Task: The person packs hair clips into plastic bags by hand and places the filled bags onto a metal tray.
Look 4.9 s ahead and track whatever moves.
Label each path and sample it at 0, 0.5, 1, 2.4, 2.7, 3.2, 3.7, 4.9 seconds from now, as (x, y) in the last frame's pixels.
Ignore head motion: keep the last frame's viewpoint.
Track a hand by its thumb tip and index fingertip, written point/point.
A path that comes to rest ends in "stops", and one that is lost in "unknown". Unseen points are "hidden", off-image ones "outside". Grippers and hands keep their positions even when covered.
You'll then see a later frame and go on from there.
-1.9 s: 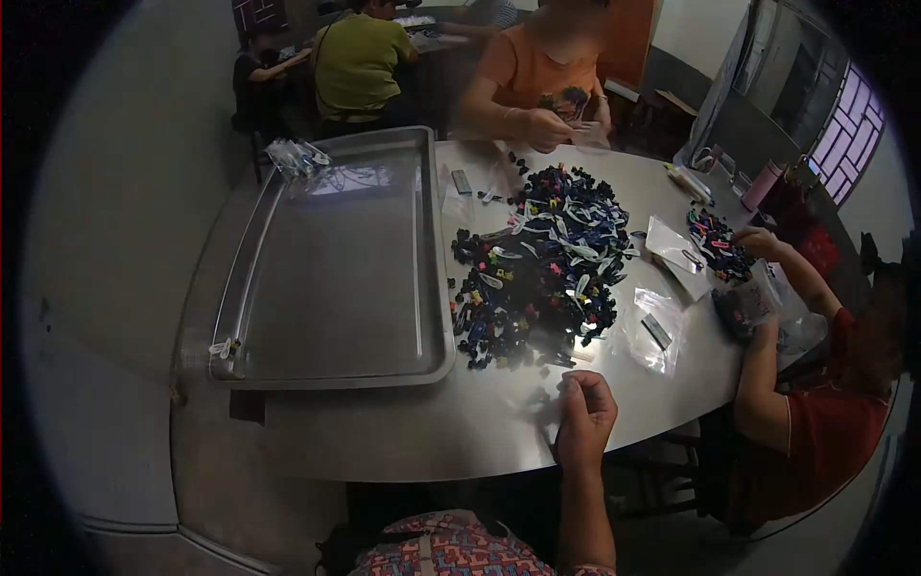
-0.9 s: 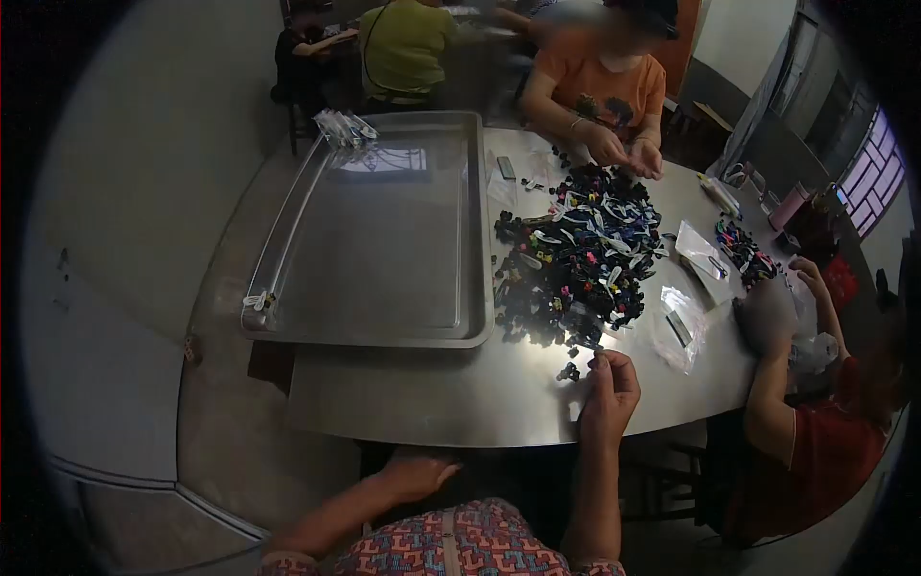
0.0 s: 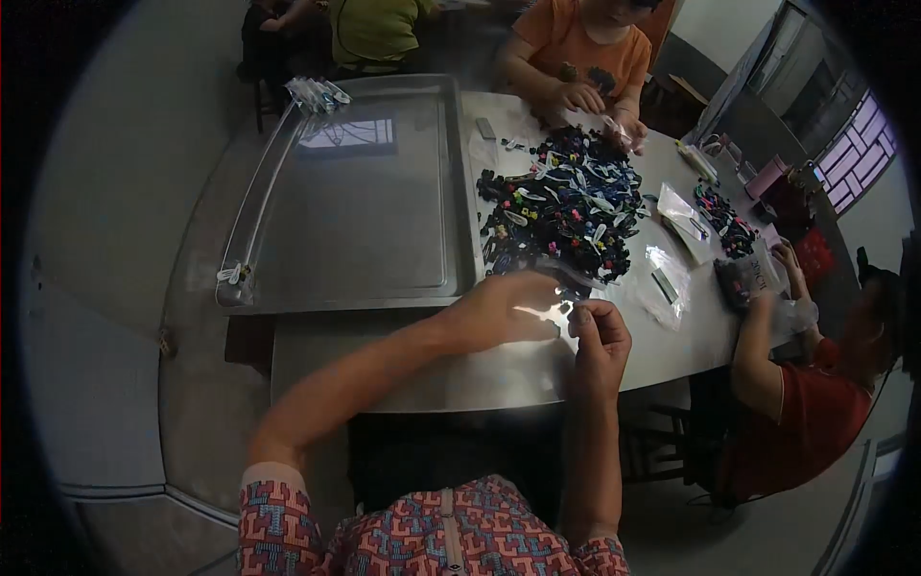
small clear plastic bag with hair clips: (567, 300) (558, 315) (555, 315) (547, 314) (547, 317) (547, 318) (544, 317) (533, 321)
left hand: (546, 332)/(551, 286) (539, 326)/(548, 324) (537, 331)/(544, 327) stops
right hand: (579, 313)/(577, 307) (600, 323)/(595, 315) (596, 320)/(587, 316) (540, 497)/(534, 465) outside (683, 552)/(685, 544) (707, 494)/(707, 483) (543, 335)/(542, 299)

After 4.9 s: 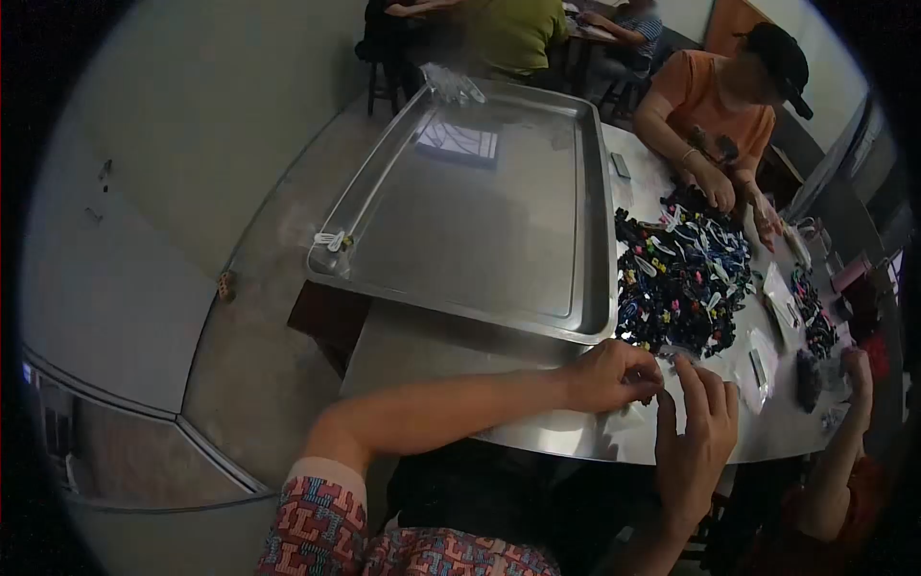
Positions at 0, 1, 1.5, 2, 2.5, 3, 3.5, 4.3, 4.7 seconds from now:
small clear plastic bag with hair clips: (659, 379) (674, 381) (681, 396) (667, 377) (664, 377) (663, 376) (677, 352) (678, 358) (680, 360)
left hand: (656, 395)/(656, 389) (647, 417)/(679, 360) (656, 429)/(692, 386) (650, 396)/(667, 373) (648, 394)/(664, 374) (649, 394)/(666, 375) (664, 384)/(675, 358) stops
right hand: (670, 396)/(684, 360) (675, 411)/(673, 394) (677, 425)/(667, 405) (560, 509)/(554, 489) (510, 524)/(502, 495) (515, 517)/(511, 487) (656, 477)/(664, 455) (703, 287)/(710, 272) (720, 297)/(718, 285)

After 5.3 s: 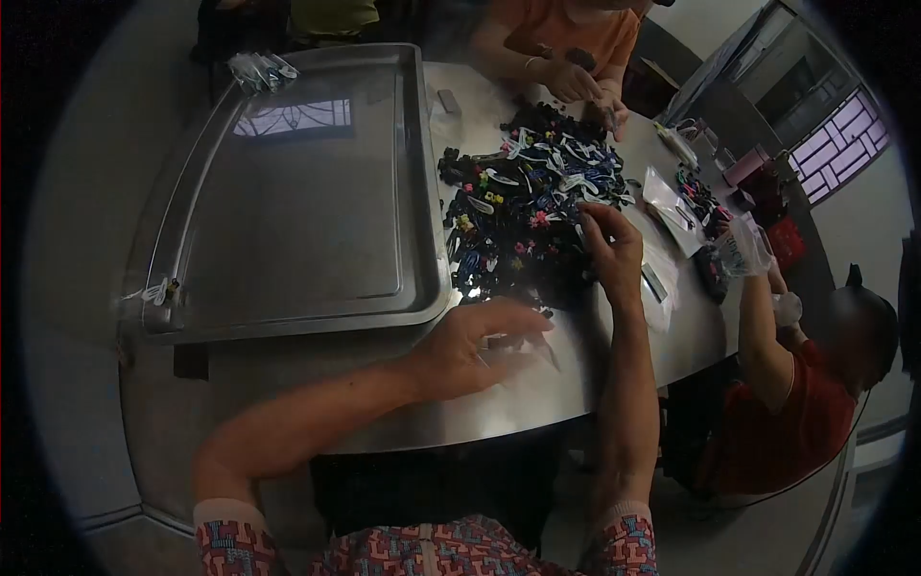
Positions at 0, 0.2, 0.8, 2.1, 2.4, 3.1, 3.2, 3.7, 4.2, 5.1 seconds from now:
small clear plastic bag with hair clips: (524, 346) (520, 349) (525, 319) (534, 314) stops
left hand: (523, 363)/(544, 328) (523, 368)/(546, 331) (525, 353)/(535, 320) (523, 352)/(534, 326) (524, 349)/(537, 323) (523, 350)/(537, 319) stops
right hand: (583, 218)/(581, 207) (581, 220)/(579, 209) (589, 220)/(592, 203) (577, 226)/(578, 221) (570, 235)/(569, 228) (572, 228)/(571, 225) (573, 226)/(572, 224) (597, 225)/(590, 226) (555, 328)/(565, 318) (584, 422)/(576, 419)

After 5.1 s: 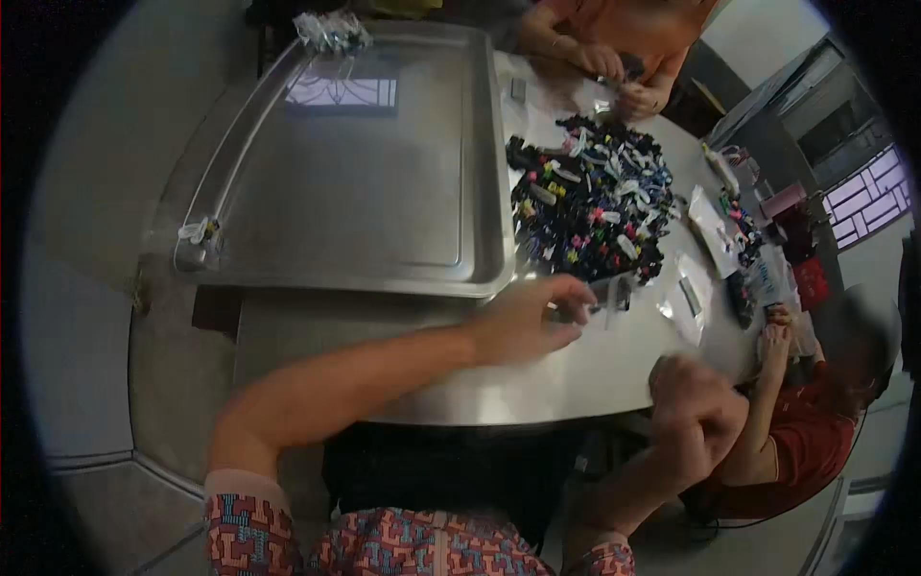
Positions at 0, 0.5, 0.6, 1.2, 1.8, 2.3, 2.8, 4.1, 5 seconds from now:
small clear plastic bag with hair clips: (596, 302) (597, 302) (593, 304) (595, 306) (633, 280) (570, 318) (565, 315) (390, 391) (346, 489)
left hand: (574, 335)/(588, 306) (575, 335)/(589, 307) (576, 335)/(591, 308) (577, 340)/(589, 312) (614, 330)/(620, 302) (539, 360)/(558, 332) (536, 355)/(544, 336) (395, 443)/(409, 405) (380, 500)/(376, 479)
right hand: (649, 403)/(643, 400) (567, 412)/(549, 406) (560, 405)/(543, 396) (572, 393)/(558, 400) (477, 451)/(472, 437) (434, 433)/(433, 421) (440, 443)/(435, 433) (453, 490)/(435, 484) (476, 475)/(452, 469)

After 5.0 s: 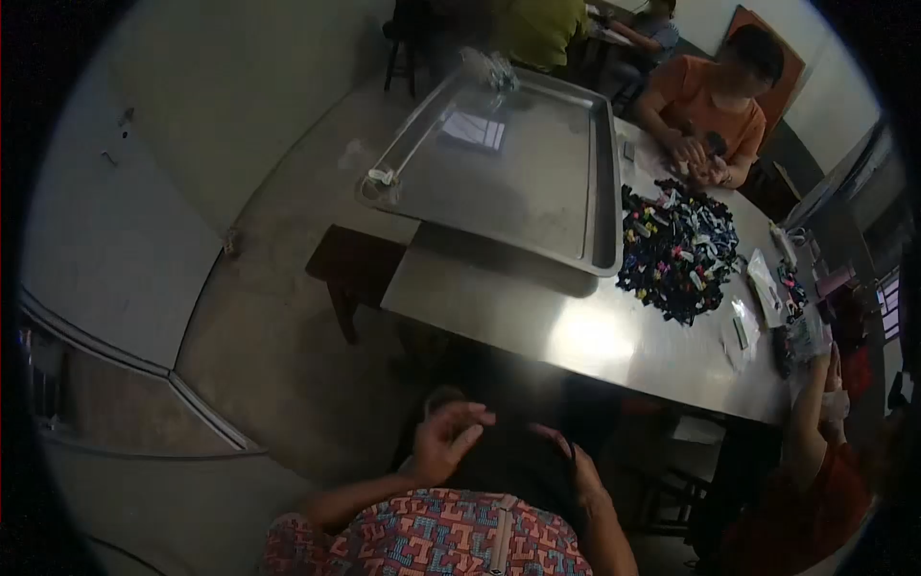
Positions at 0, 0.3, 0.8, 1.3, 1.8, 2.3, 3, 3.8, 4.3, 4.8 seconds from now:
small clear plastic bag with hair clips: (448, 410) (456, 391) (446, 394) (658, 333) (668, 309) (653, 322) (650, 332) (646, 324) (644, 311) (653, 317)
left hand: (474, 427)/(479, 406) (474, 416)/(478, 396) (465, 407)/(471, 387) (645, 343)/(657, 329) (652, 312)/(665, 294) (649, 329)/(668, 310) stops
right hand: (559, 426)/(533, 427) (562, 435)/(542, 432) (596, 420)/(583, 423) (662, 375)/(658, 365) (694, 269)/(698, 255) (692, 267)/(693, 257) (691, 270)/(695, 259) (690, 266)/(693, 262) (808, 354)/(816, 360) (737, 273)/(752, 260)

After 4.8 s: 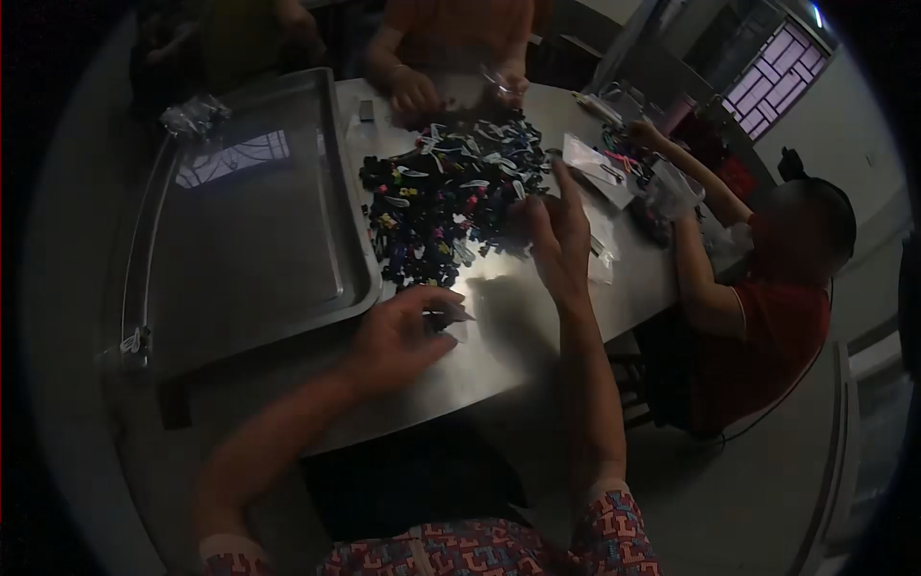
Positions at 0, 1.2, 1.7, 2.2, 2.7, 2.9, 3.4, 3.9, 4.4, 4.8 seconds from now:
small clear plastic bag with hair clips: (449, 323) (453, 320) (448, 331) (444, 351) (437, 350) (435, 351) (405, 270) stops
left hand: (449, 345)/(458, 303) (447, 344)/(457, 303) (442, 348)/(458, 304) (444, 344)/(455, 306) (445, 345)/(456, 308) (444, 346)/(455, 308) (411, 290)/(453, 277) (402, 278)/(451, 272) stops
right hand: (541, 198)/(558, 166) (482, 201)/(481, 194) (474, 208)/(473, 202) (472, 210)/(470, 202) (471, 210)/(470, 202) (470, 208)/(471, 201) (470, 203)/(472, 197) stops

